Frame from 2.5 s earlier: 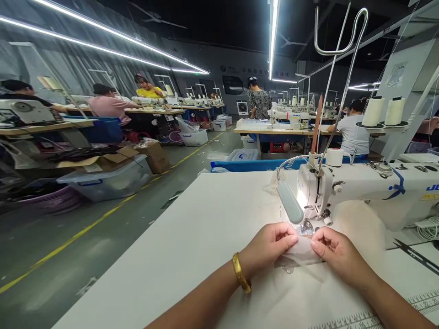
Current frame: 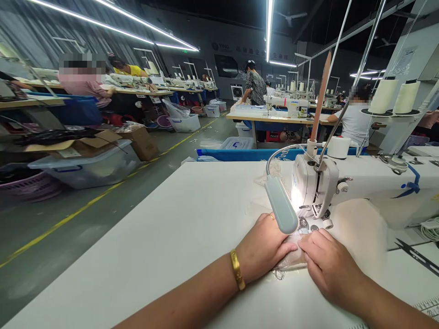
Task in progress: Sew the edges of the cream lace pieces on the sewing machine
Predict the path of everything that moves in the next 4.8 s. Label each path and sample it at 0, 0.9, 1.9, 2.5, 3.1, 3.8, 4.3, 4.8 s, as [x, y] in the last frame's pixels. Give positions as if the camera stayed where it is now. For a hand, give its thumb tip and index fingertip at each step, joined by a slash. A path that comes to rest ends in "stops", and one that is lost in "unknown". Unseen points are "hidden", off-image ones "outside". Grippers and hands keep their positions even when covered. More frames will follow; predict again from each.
right hand: [314, 255]/[302, 261] [314, 255]/[299, 257] [313, 252]/[300, 255] [314, 249]/[298, 246] [314, 259]/[294, 255] [314, 264]/[291, 258] [314, 264]/[292, 261] [310, 256]/[294, 251]

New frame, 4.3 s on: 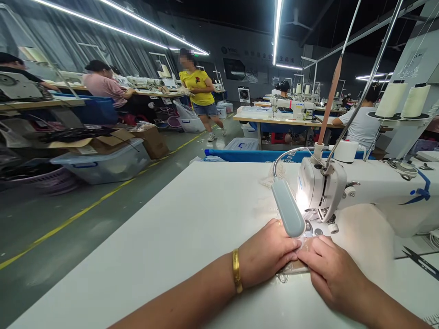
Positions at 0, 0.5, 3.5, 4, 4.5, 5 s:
left hand: [300, 253]/[301, 254] [291, 249]/[290, 250] [296, 257]/[289, 256] [296, 257]/[290, 257] unknown
right hand: [318, 268]/[296, 264] [314, 260]/[298, 254] unknown

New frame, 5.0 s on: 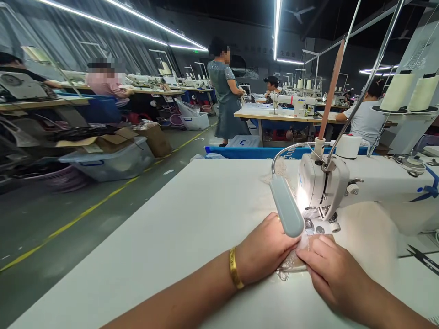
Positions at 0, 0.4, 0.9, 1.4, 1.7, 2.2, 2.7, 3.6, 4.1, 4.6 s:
right hand: [316, 265]/[299, 265] [315, 265]/[300, 267] [315, 264]/[298, 265] [315, 264]/[296, 261] [316, 262]/[295, 256] [318, 258]/[311, 271] [319, 260]/[302, 257] [320, 254]/[306, 257] [317, 255]/[302, 254] [314, 250]/[301, 246]

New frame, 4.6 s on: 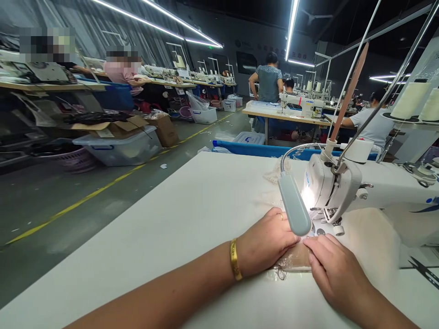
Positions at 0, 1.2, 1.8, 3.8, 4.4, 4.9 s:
sheer cream lace piece: [296, 245] [296, 243] [291, 236] hidden hidden hidden
left hand: [297, 240]/[299, 248] [297, 240]/[301, 249] [297, 230]/[302, 238] [278, 238]/[280, 230] [287, 251]/[285, 258] [288, 254]/[288, 259]
right hand: [314, 253]/[302, 247] [317, 249]/[303, 242] [320, 242]/[311, 232] unknown

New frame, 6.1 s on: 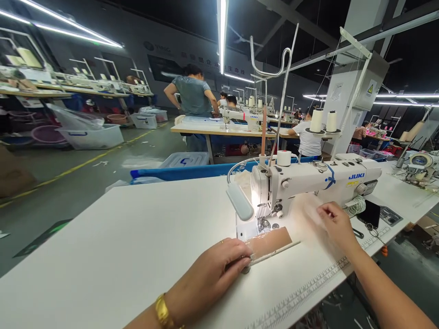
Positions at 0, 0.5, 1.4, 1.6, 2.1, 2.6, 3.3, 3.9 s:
sheer cream lace piece: [313, 215] [272, 241] [256, 257] [257, 256] [251, 284] [250, 303] [263, 267] [261, 252]
left hand: [247, 257]/[251, 266] [258, 256]/[261, 249] [241, 260]/[241, 257] [239, 256]/[242, 256] [231, 270]/[238, 279] [234, 310]/[226, 300] [247, 277]/[234, 291] [246, 250]/[233, 274]
right hand: [321, 208]/[321, 213] [281, 251]/[273, 252] [268, 246]/[273, 254] [272, 241]/[278, 251] [282, 279]/[270, 289] [279, 312]/outside [281, 246]/[286, 267] [280, 230]/[283, 246]

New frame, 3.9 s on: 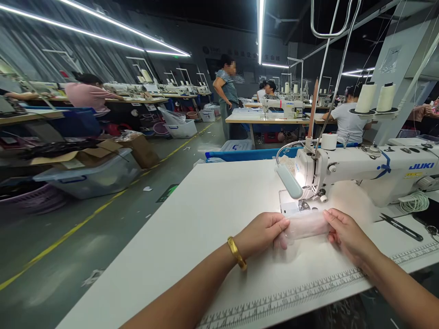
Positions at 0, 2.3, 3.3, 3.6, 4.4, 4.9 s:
sheer cream lace piece: [305, 226] [292, 238] [294, 245] stops
left hand: [293, 221]/[283, 238] [293, 232]/[287, 238] [300, 220]/[291, 228] [301, 220]/[293, 229] [297, 216]/[290, 228] [300, 220]/[294, 226]
right hand: [323, 210]/[325, 225] [298, 235]/[303, 243] [300, 223]/[302, 227] [299, 225]/[301, 224] [301, 221]/[305, 223] [304, 216]/[307, 224]

